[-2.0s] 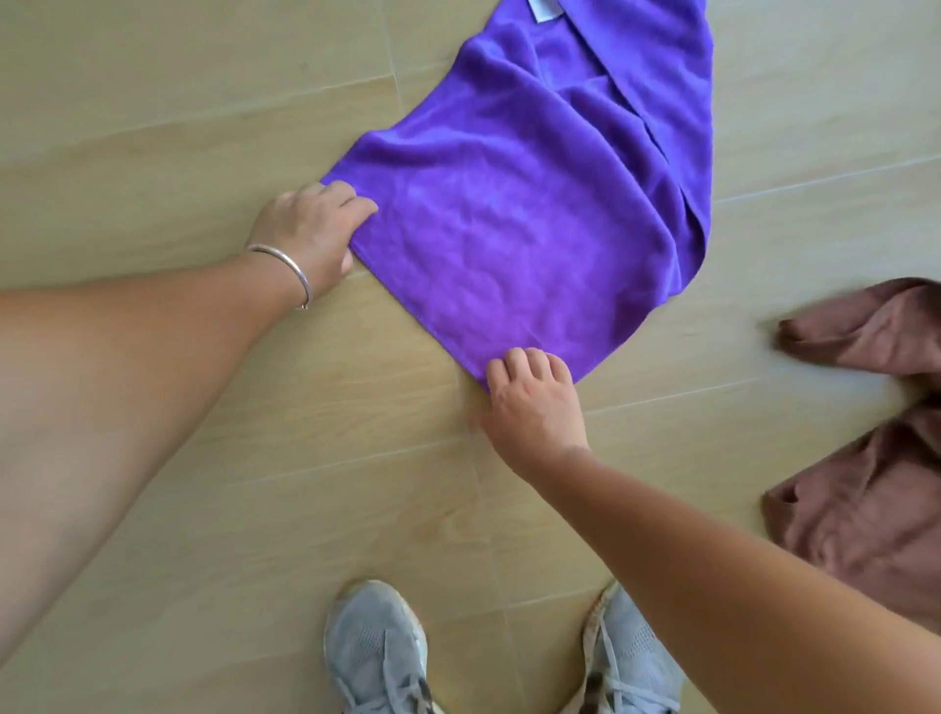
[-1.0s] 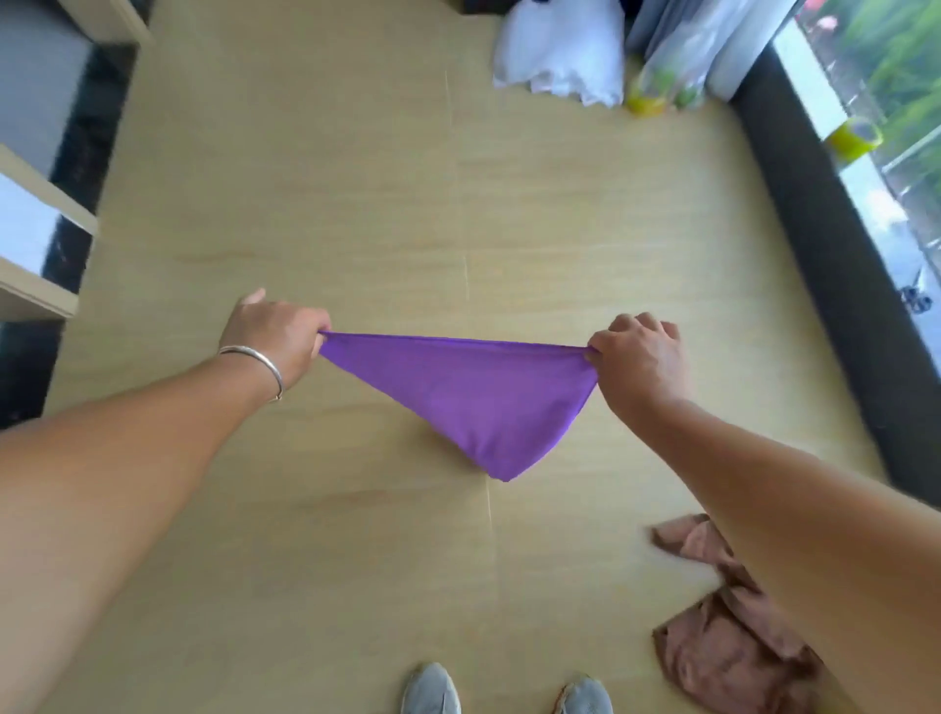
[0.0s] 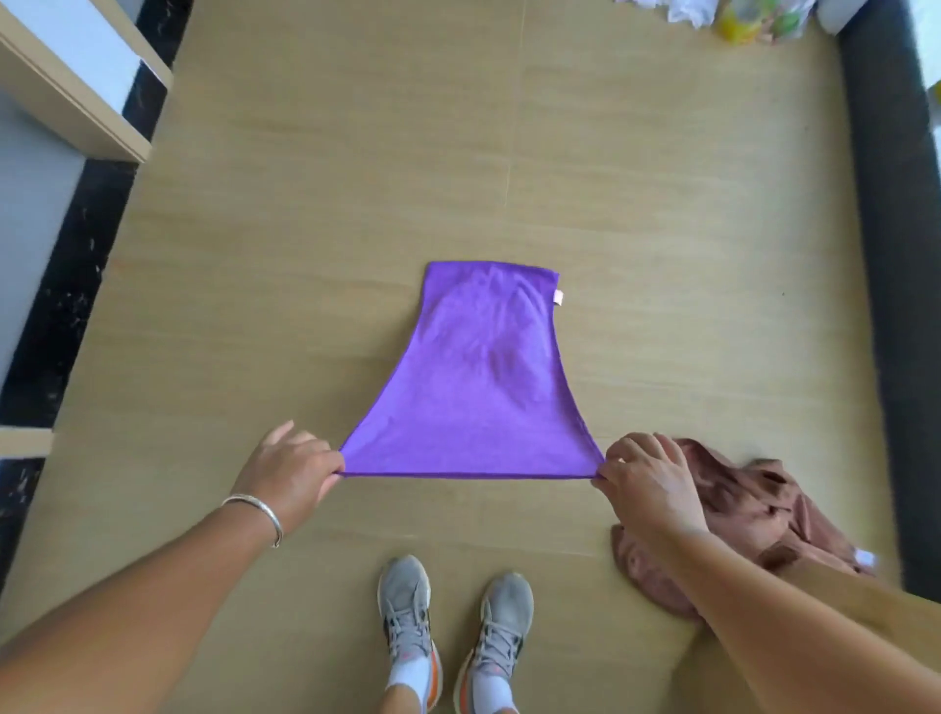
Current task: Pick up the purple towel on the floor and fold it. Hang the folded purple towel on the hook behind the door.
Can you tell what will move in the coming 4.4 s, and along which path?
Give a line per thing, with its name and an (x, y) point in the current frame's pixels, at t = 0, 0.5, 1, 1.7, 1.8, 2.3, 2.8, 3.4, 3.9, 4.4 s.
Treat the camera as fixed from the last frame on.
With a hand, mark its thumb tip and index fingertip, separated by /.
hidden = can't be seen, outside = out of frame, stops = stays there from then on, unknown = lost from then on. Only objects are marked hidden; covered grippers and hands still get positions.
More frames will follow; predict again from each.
purple towel: (482, 380) (481, 453) (485, 435) (487, 390) (487, 390) (486, 394) (510, 331) hidden hidden hidden
left hand: (311, 507)/(318, 496) (375, 457)/(380, 458) (431, 357)/(442, 342) (457, 398)/(465, 371) (456, 423)/(464, 395) (420, 436)/(428, 427) (421, 298)/(423, 299) unknown
right hand: (599, 498)/(608, 494) (573, 484)/(577, 485) (553, 370)/(554, 356) (507, 410)/(513, 380) (503, 441)/(505, 408) (530, 448)/(530, 447) (623, 328)/(613, 331) unknown

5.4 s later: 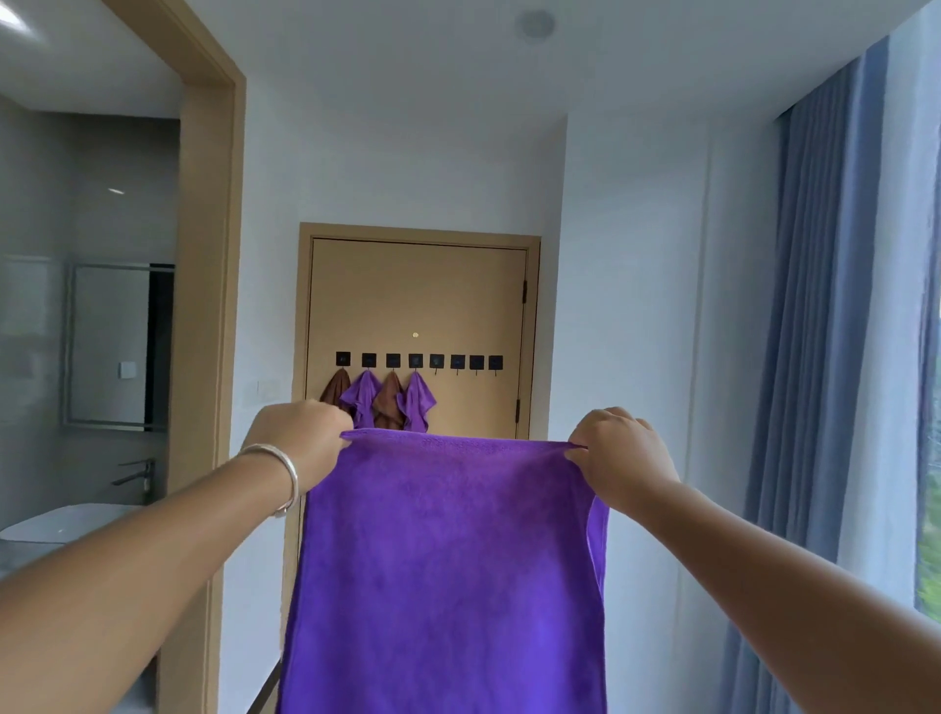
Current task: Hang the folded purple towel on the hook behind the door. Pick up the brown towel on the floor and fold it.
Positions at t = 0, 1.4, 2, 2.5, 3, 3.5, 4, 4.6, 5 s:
purple towel: (448, 577) (438, 449) (424, 415) (430, 406) (429, 401) (436, 412) (428, 403) (428, 402) hidden
left hand: (339, 423)/(332, 446) (400, 395)/(398, 398) (387, 385)/(404, 385) (404, 371)/(422, 366) (410, 372)/(422, 370) (427, 401)/(427, 395) (429, 371)/(425, 374) (480, 374)/(484, 356) (496, 382)/(503, 360)
right hand: (569, 437)/(571, 450) (481, 398)/(485, 403) (462, 380)/(460, 382) (454, 375)/(442, 372) (450, 372)/(445, 370) (444, 393)/(441, 388) (452, 386)/(448, 384) (492, 379)/(500, 366) (501, 389)/(511, 370)

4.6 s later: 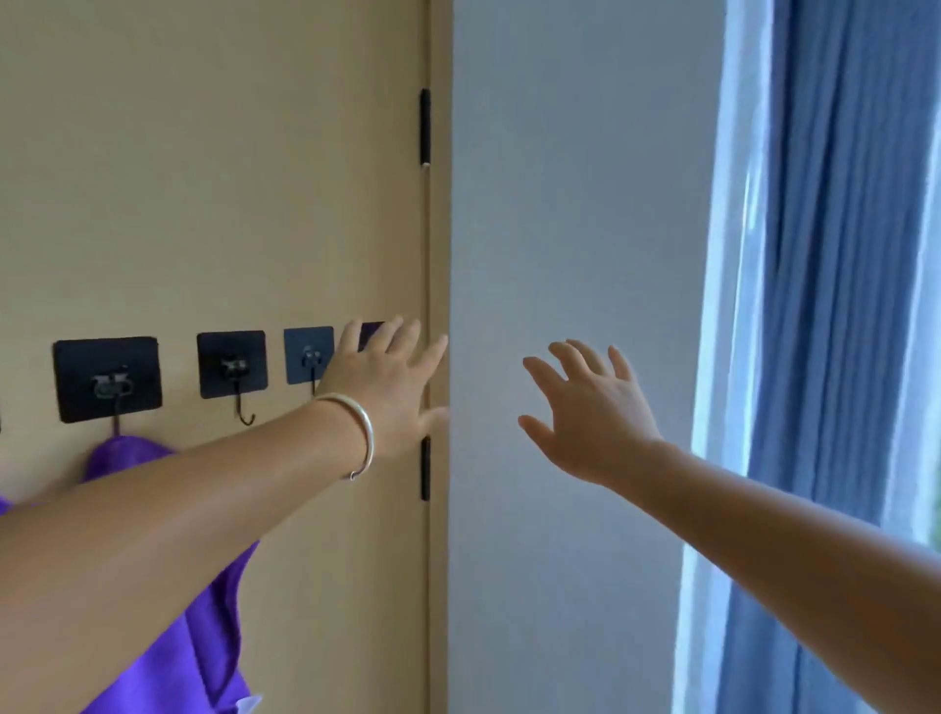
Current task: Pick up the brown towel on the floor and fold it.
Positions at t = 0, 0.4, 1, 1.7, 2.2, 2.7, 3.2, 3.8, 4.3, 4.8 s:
left hand: (452, 400)/(443, 323) (756, 447)/(743, 338) unknown
right hand: (519, 414)/(528, 357) (888, 490)/(911, 386) unknown

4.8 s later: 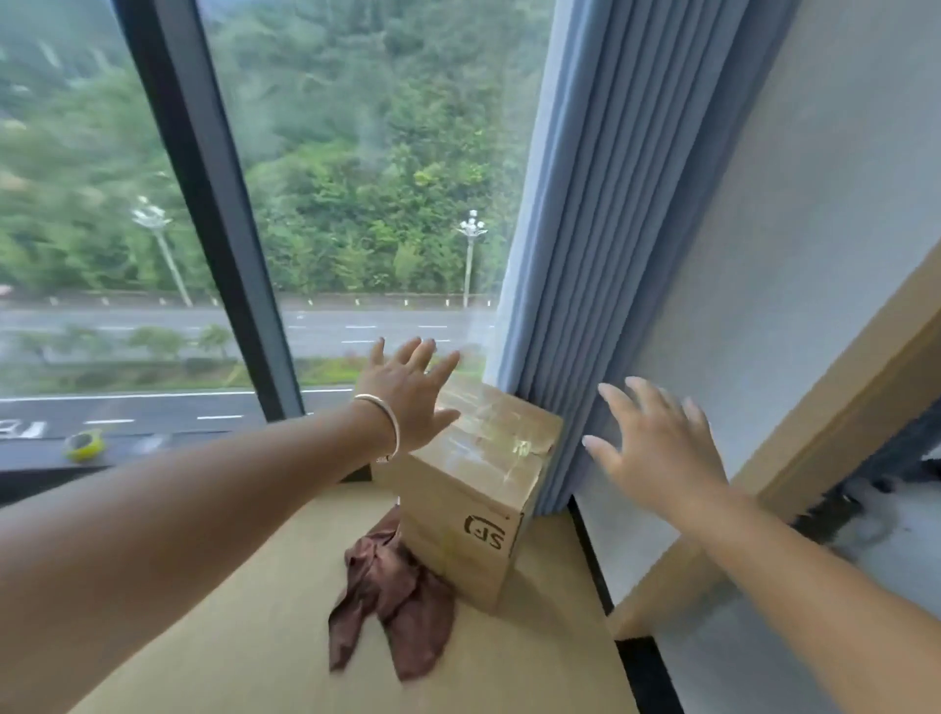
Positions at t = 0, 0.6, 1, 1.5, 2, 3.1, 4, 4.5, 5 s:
brown towel: (368, 589) (368, 589) (368, 589) (368, 589) (348, 603) outside outside outside outside
left hand: (461, 405)/(458, 341) (305, 506)/(288, 476) (305, 602)/(288, 589) (338, 650)/(324, 646) (317, 656)/(317, 654) outside outside outside outside
right hand: (585, 431)/(604, 378) (379, 498)/(377, 467) (356, 578)/(351, 556) (359, 605)/(354, 592) (360, 596)/(362, 592) (189, 680)/(184, 670) outside outside outside

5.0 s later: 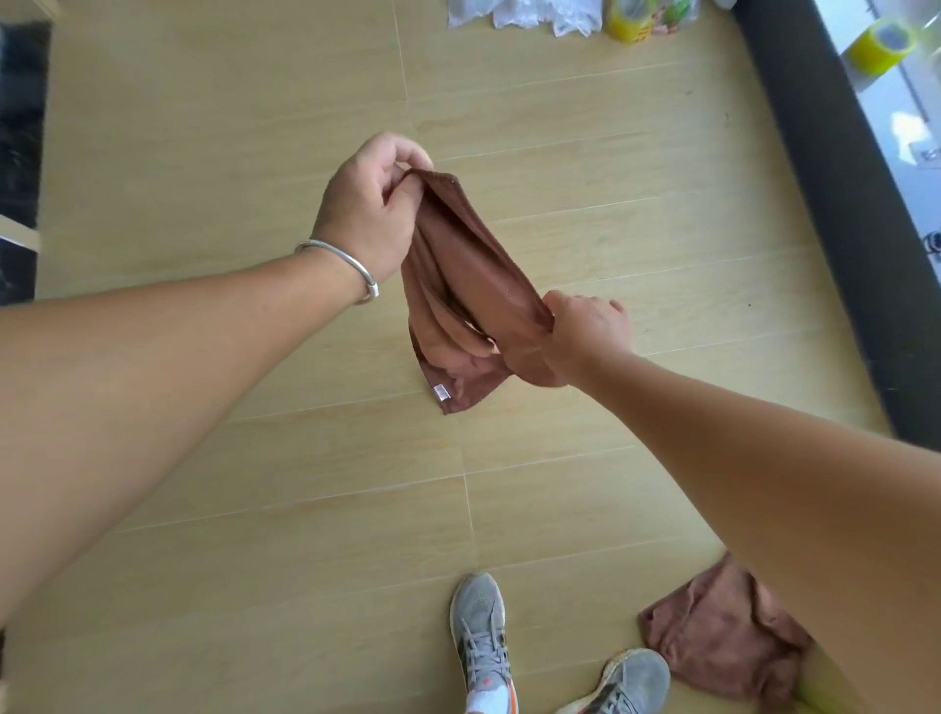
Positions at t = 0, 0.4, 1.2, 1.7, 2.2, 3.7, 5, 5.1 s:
brown towel: (470, 294) (443, 189) (483, 510) (516, 597) (515, 580) (510, 495) (523, 634) (521, 675)
left hand: (413, 180)/(433, 180) (258, 25)/(287, 26) (367, 645)/(368, 642) outside (426, 543)/(428, 545) (477, 592)/(475, 551) (150, 704)/(176, 610) unknown
right hand: (549, 335)/(549, 332) (624, 156)/(604, 151) (646, 608)/(610, 589) outside (580, 530)/(586, 527) (570, 564)/(556, 527) outside/(875, 554) unknown

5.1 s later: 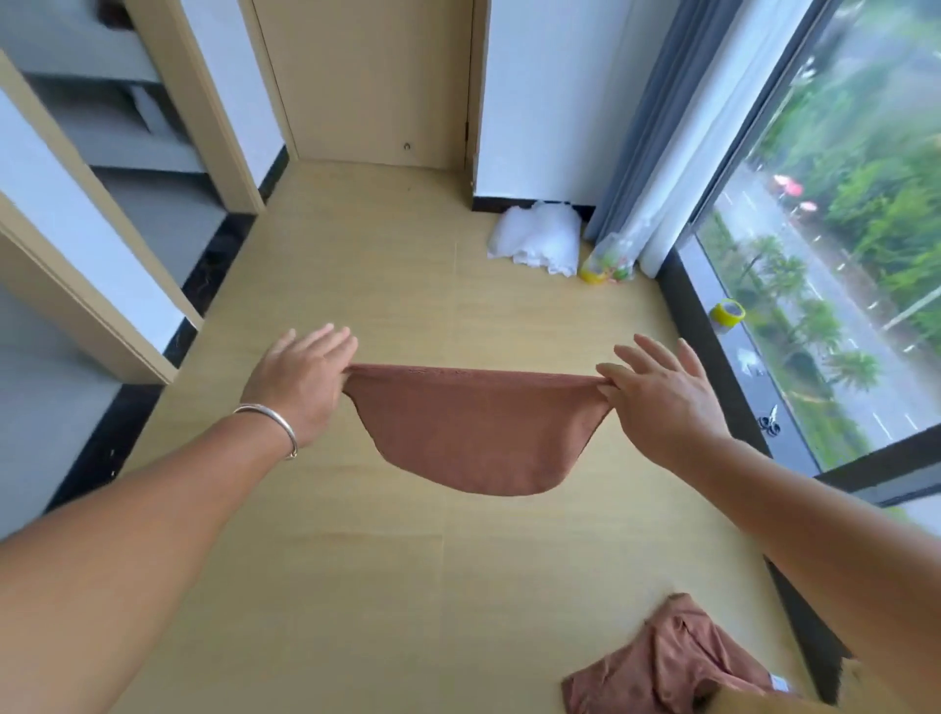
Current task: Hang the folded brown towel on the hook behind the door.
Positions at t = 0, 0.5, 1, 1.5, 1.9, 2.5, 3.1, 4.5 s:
brown towel: (475, 427) (378, 150) outside outside outside outside outside outside
left hand: (335, 366)/(350, 339) outside outside outside outside outside outside outside
right hand: (609, 383)/(599, 367) outside outside outside outside outside outside outside

